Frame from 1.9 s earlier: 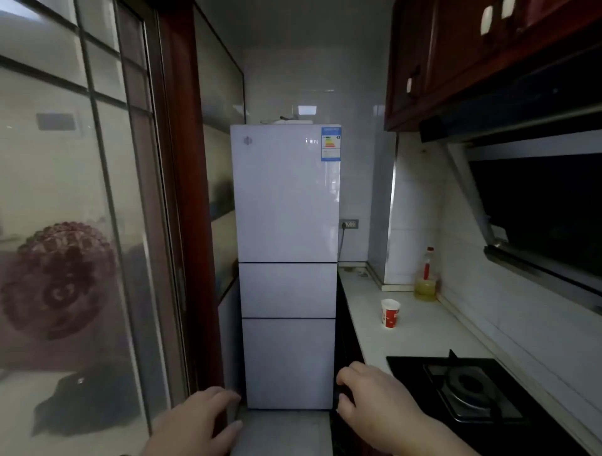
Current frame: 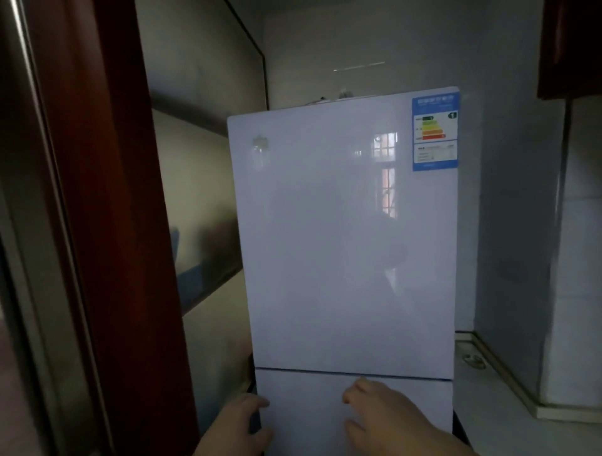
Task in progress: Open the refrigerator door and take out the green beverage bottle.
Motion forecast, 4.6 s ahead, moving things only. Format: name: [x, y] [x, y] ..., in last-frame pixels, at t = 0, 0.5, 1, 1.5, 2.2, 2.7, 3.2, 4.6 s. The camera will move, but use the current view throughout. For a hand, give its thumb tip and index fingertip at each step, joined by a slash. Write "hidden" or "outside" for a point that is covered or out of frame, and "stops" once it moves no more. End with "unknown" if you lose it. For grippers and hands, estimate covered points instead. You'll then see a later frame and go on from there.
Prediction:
white upper refrigerator door: [348, 240] [348, 240] [341, 230] [337, 223] [331, 233] [346, 258] [395, 288] [589, 261]
left hand: [283, 427]/[278, 405] [259, 313]/[255, 310] [256, 274]/[250, 276] [256, 274]/[252, 277] [245, 308]/[240, 308] [231, 343]/[251, 348] [355, 401]/[354, 367] outside
right hand: [339, 420]/[338, 395] [302, 332]/[303, 317] [302, 312]/[289, 286] [307, 307]/[289, 281] [302, 350]/[286, 312] [300, 422]/[308, 358] outside/[416, 432] outside

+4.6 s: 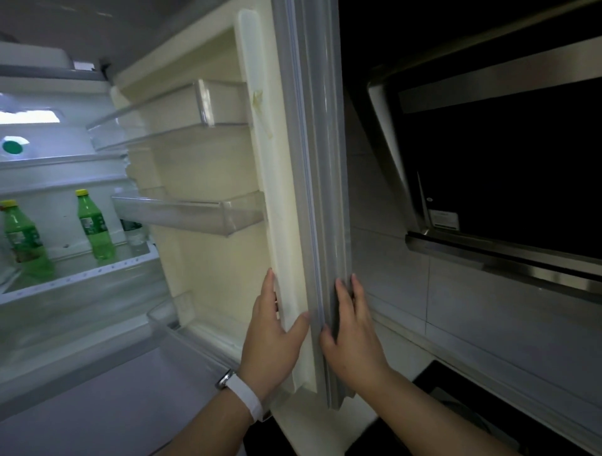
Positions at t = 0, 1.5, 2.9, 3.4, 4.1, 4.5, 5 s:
white upper refrigerator door: [230, 202] [296, 210] stops
green beverage bottle: [95, 228] [95, 228] [95, 228] [92, 225] [86, 226] [67, 239] [64, 269]
yellow bottle cap: [82, 192] [82, 192] [82, 192] [79, 192] [76, 192] [47, 197] [35, 219]
left hand: [310, 312]/[271, 267] [96, 382]/[97, 368] [69, 238]/[66, 239] [101, 221]/[89, 220] [95, 226]/[85, 219] [74, 239]/[65, 232] [67, 270]/[58, 261]
right hand: [322, 322]/[338, 274] [149, 341]/[157, 335] [96, 249]/[99, 250] [89, 244]/[93, 244] [84, 250]/[86, 250] [72, 270]/[84, 264] [74, 308]/[77, 301]

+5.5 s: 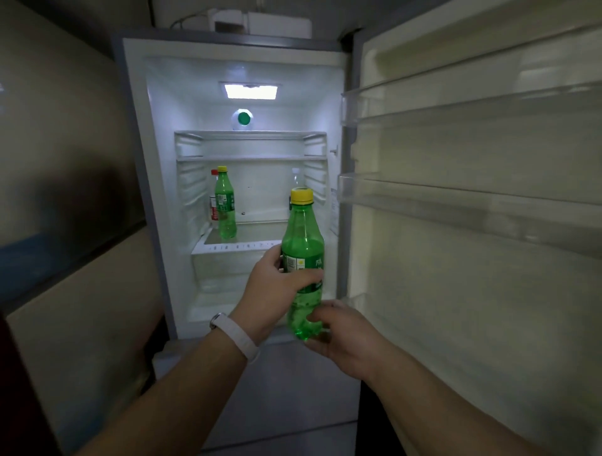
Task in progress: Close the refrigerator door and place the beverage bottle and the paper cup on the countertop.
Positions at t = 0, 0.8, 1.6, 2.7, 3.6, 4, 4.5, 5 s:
white upper refrigerator door: [480, 221] [480, 221] outside hidden [268, 231] [255, 210] [234, 201] [227, 203]
green beverage bottle: [303, 265] [571, 374] outside outside outside [78, 390] [130, 341] [155, 303]
yellow bottle cap: [301, 196] outside outside hidden outside [17, 292] [103, 269] [132, 245]
left hand: [320, 275]/[310, 254] outside outside outside outside/[37, 416] [104, 398]/[93, 362] [145, 343]/[138, 325] [165, 307]/[161, 292]
right hand: [307, 319]/[305, 308] outside/[566, 452] outside outside [139, 444]/[165, 350] [183, 384]/[178, 328] [202, 333]/[184, 301] [211, 305]/[194, 281]

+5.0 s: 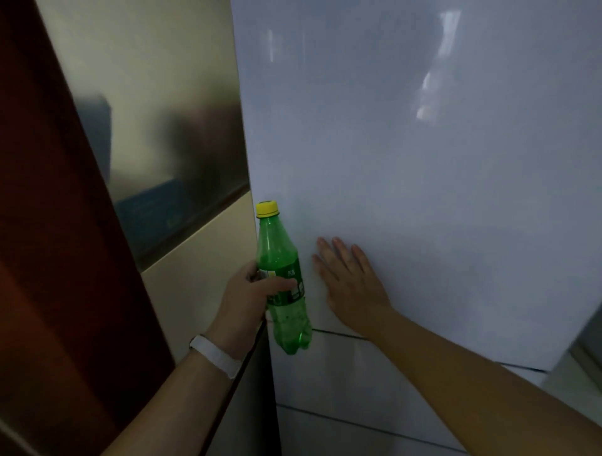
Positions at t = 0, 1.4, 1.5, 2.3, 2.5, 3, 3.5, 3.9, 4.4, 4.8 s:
white upper refrigerator door: [414, 160] outside outside outside outside outside hidden hidden hidden hidden
green beverage bottle: [282, 279] [584, 399] outside outside outside outside outside outside hidden hidden
yellow bottle cap: [267, 209] [601, 287] outside outside outside outside outside outside hidden hidden
left hand: [293, 287]/[290, 267] outside outside outside outside outside outside outside unknown
right hand: [337, 285]/[321, 252] outside/[563, 453] outside outside outside outside outside outside unknown

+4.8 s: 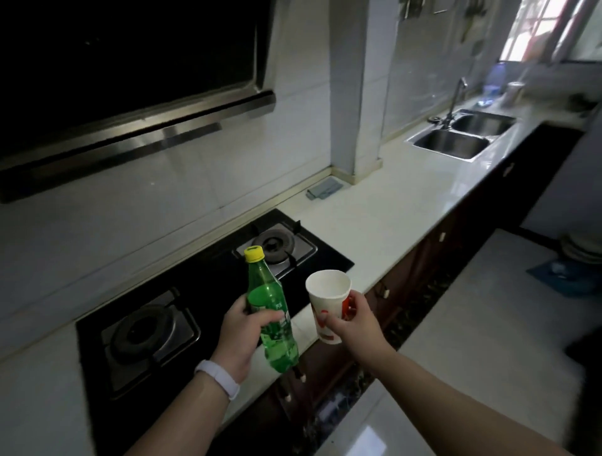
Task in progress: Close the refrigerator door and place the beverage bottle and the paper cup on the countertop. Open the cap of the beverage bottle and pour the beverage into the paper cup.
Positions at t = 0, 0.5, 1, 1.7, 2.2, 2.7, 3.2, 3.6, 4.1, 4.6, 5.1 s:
green beverage bottle: [270, 311] [359, 265] [404, 202] [470, 171] [475, 160] [437, 147] [402, 148] [401, 158] [406, 159] [404, 148] [414, 128]
yellow bottle cap: [254, 253] [355, 217] [405, 169] [468, 140] [467, 131] [423, 124] [385, 128] [381, 142] [384, 145] [383, 132] [407, 102]
red and white paper cup: [329, 305] [417, 275] [456, 209] [516, 179] [516, 162] [472, 145] [428, 147] [411, 156] [410, 167] stops
left hand: [283, 315]/[276, 297] [368, 272]/[366, 256] [414, 206]/[410, 199] [480, 173]/[472, 168] [483, 163]/[477, 156] [443, 148]/[436, 144] [409, 147]/[399, 145] [408, 157]/[398, 156] [412, 159]/[402, 157] [411, 148]/[400, 146] [420, 128]/[407, 122]
right hand: [320, 314]/[339, 293] [410, 277]/[429, 267] [448, 209]/[465, 202] [513, 176]/[525, 174] [518, 158]/[522, 156] [471, 144]/[474, 141] [431, 151]/[429, 142] [416, 161]/[410, 153] [419, 172]/[408, 162] [422, 154]/[417, 155] [411, 96]/[409, 102]

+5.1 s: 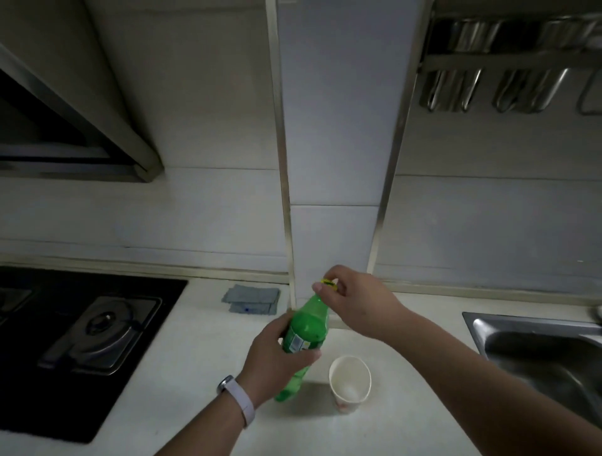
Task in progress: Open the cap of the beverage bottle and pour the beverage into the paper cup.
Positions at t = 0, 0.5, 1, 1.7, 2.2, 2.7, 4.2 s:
green beverage bottle: [304, 342] [282, 358] [269, 371] [259, 383] [257, 387] [276, 389] [284, 385]
yellow bottle cap: [328, 284] [302, 305] [294, 318] [284, 338] [290, 347] [315, 353] [402, 364]
left hand: [320, 352]/[307, 319] [292, 371]/[291, 339] [283, 383]/[284, 349] [265, 400]/[272, 360] [264, 407]/[272, 363] [284, 406]/[291, 366] [291, 402]/[290, 383]
right hand: [314, 283]/[325, 288] [287, 309]/[298, 308] [277, 320]/[295, 319] [278, 348]/[281, 341] [282, 359]/[282, 344] [301, 342]/[314, 339] [402, 367]/[395, 360]

